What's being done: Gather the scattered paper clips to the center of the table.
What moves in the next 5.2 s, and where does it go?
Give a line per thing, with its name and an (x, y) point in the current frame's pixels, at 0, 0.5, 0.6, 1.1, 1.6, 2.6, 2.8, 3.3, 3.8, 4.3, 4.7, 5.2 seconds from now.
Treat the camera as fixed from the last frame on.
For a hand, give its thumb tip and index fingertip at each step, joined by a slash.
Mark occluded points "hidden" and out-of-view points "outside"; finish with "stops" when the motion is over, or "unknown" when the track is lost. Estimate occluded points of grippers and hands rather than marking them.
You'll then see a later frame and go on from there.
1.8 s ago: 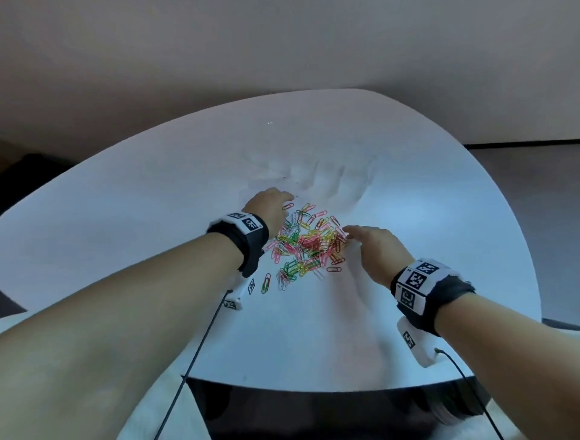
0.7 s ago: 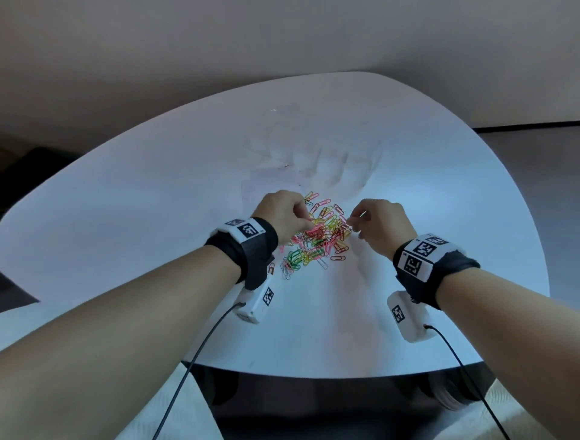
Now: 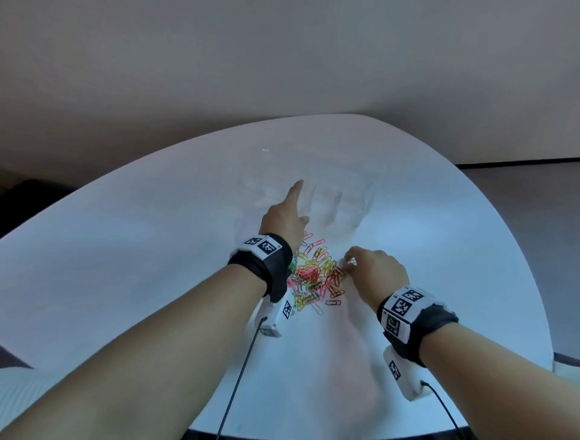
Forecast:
clear plastic compartment box: (310, 194) (311, 220) (311, 233) (314, 251) (320, 246) (296, 228) (298, 231) (287, 226) (294, 224) (287, 241) stops
pile of colored paper clips: (314, 274) (314, 274) (314, 274) (314, 274) (314, 274) (306, 297) (295, 308) (326, 306) stops
left hand: (305, 216)/(302, 179) (297, 227)/(296, 225) (298, 240)/(296, 237) (295, 301)/(300, 301) (269, 264)/(266, 241) (255, 237)/(256, 242) (262, 243)/(263, 237) (254, 288)/(268, 272) (248, 242)/(257, 226) (294, 316)/(303, 313) (329, 313)/(324, 302) (321, 305)/(321, 301)
right hand: (349, 262)/(347, 260) (357, 273)/(356, 279) (360, 278)/(358, 286) (372, 296)/(376, 313) (328, 306)/(329, 315) (274, 329)/(278, 283) (287, 293)/(298, 255) (324, 296)/(327, 269) (354, 303)/(346, 282) (349, 301)/(340, 300) (357, 300)/(355, 296) (348, 307)/(345, 309)

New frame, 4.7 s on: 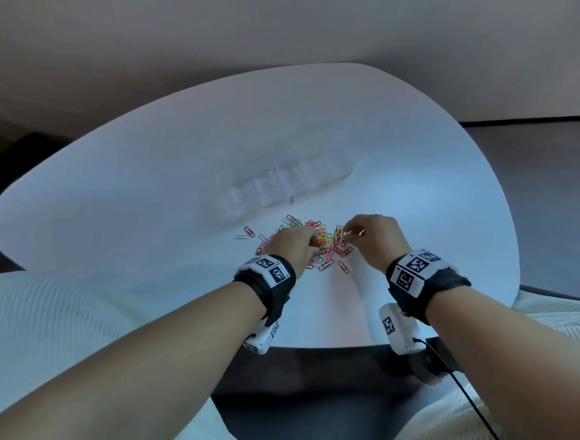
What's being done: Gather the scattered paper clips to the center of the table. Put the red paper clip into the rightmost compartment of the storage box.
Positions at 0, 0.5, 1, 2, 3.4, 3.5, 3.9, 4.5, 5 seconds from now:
clear plastic compartment box: (283, 180) (283, 180) (283, 180) (284, 169) (296, 202) stops
red paper clip: hidden hidden hidden (318, 195) (343, 195) (348, 192) (356, 200) stops
red paper clip: hidden hidden (341, 252) (328, 266) (347, 212) stops
left hand: (319, 245)/(316, 237) (312, 236)/(312, 233) (315, 246)/(320, 235) (317, 186)/(316, 191) (348, 186)/(348, 192) (355, 186)/(354, 190) (333, 194)/(336, 191) (299, 268)/(303, 267) (302, 271)/(303, 272)
right hand: (346, 235)/(344, 231) (337, 239)/(334, 242) (347, 253)/(345, 255) (339, 258)/(344, 262) (356, 202)/(367, 198) (367, 189)/(372, 189) (388, 194)/(379, 198) (328, 268)/(327, 272) (342, 269)/(340, 272)

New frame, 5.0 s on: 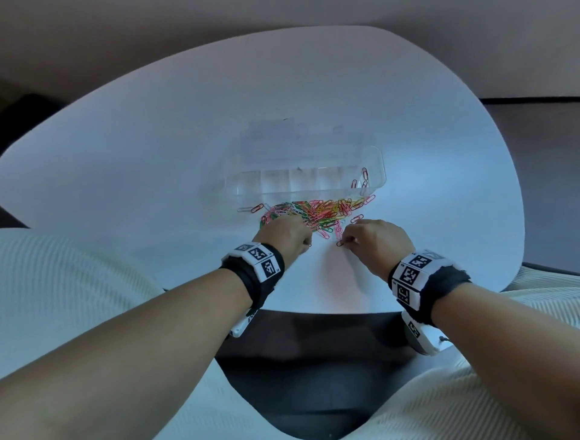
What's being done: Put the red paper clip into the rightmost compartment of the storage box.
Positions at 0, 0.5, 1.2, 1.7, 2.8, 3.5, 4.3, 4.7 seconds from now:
red paper clip: (357, 219) (357, 219) (355, 219) hidden hidden (376, 140) hidden hidden
red paper clip: hidden hidden hidden hidden (369, 197) (342, 156) (356, 158) (354, 161)
left hand: (307, 240)/(307, 241) (297, 253)/(302, 249) (299, 250)/(310, 246) (297, 260)/(302, 257) (367, 199)/(359, 203) (355, 157)/(359, 148) (343, 160)/(351, 155) (269, 234)/(262, 237)
right hand: (347, 239)/(345, 242) (349, 248)/(355, 248) (361, 213)/(359, 214) (362, 226)/(368, 232) (390, 218)/(379, 215) (379, 141)/(365, 140) (380, 184)/(355, 187) (335, 231)/(345, 224)

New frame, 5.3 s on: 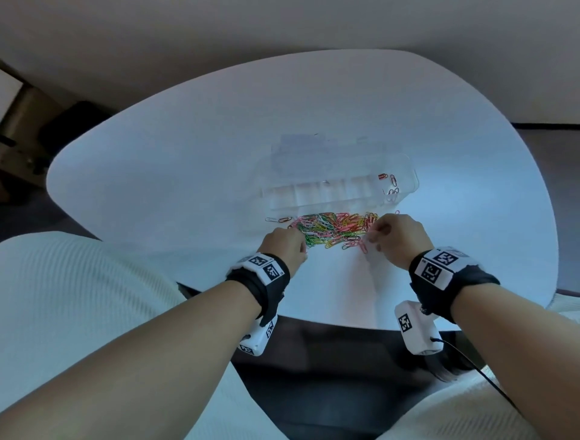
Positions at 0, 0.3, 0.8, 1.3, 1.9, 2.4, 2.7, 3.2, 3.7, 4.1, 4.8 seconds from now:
clear plastic compartment box: (337, 183) (337, 183) (337, 183) (337, 183) (337, 183) (337, 183) (337, 183) (337, 183) (337, 183) (342, 172) (338, 195)
pink paper clip: hidden hidden hidden hidden (322, 208) (339, 189) (352, 176) (355, 204) stops
pink paper clip: hidden hidden hidden hidden (358, 216) (381, 180) (376, 193) (367, 210) stops
left hand: (304, 250)/(303, 254) (285, 229)/(290, 231) (297, 234)/(299, 236) (290, 237)/(298, 236) (319, 217)/(317, 216) (340, 193)/(339, 189) (355, 171)/(352, 171) (357, 181)/(360, 164) (291, 210)/(294, 204) (288, 172)/(285, 157) (283, 215)/(287, 215)
right hand: (375, 236)/(369, 238) (368, 231)/(366, 232) (368, 235)/(369, 241) (374, 225)/(379, 231) (371, 222)/(360, 217) (391, 180)/(382, 176) (372, 181)/(368, 174) (386, 165)/(378, 157) (402, 195)/(386, 190) (401, 185)/(393, 184) (403, 222)/(396, 217)

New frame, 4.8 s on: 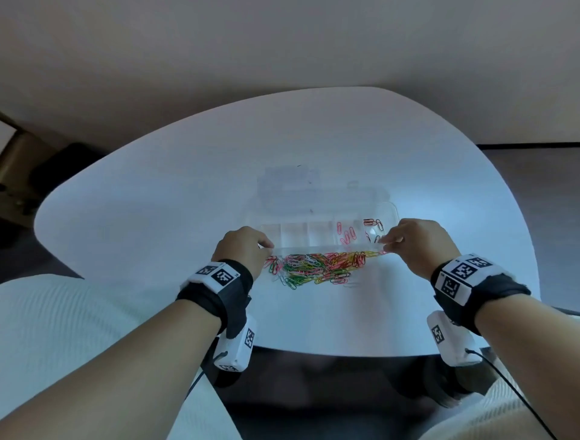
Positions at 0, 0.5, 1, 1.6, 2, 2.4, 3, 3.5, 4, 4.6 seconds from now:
left hand: (269, 246)/(273, 245) (293, 293)/(303, 277) (296, 285)/(290, 280) (283, 278)/(282, 272) (279, 279)/(278, 276) (276, 287)/(274, 287) (270, 291)/(276, 292) (272, 288)/(279, 293) (268, 285)/(274, 285) (279, 252)/(281, 254)
right hand: (386, 246)/(379, 241) (366, 295)/(355, 287) (358, 294)/(367, 302) (361, 295)/(365, 295) (364, 287)/(358, 291) (368, 290)/(372, 295) (365, 293)/(364, 296) (354, 291)/(354, 296) (333, 239)/(329, 245) (316, 228)/(319, 233)

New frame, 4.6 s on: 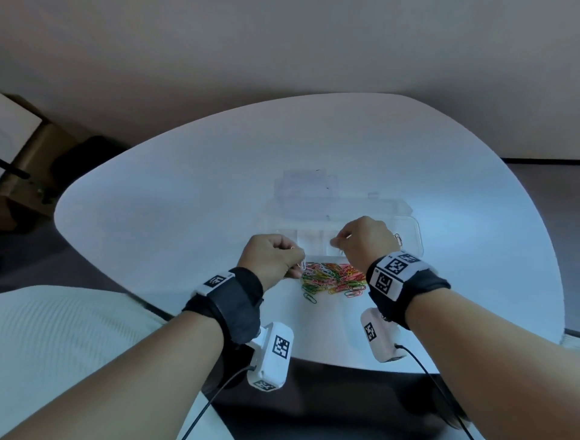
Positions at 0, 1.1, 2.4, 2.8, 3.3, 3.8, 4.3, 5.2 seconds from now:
white paper clip: hidden hidden hidden hidden hidden (339, 271) (312, 229) hidden
white paper clip: hidden hidden (357, 270) (368, 274) (365, 275) (367, 271) (346, 230) hidden
left hand: (296, 257)/(299, 260) (287, 282)/(291, 278) (329, 265)/(332, 257) (327, 272)/(325, 269) (340, 276)/(333, 277) (338, 274)/(341, 270) (322, 235)/(321, 226) (283, 267)/(284, 267)
right hand: (334, 235)/(337, 241) (341, 292)/(331, 284) (353, 273)/(355, 287) (364, 279)/(368, 293) (363, 279)/(367, 293) (364, 275)/(367, 289) (342, 235)/(346, 241) (361, 295)/(354, 290)

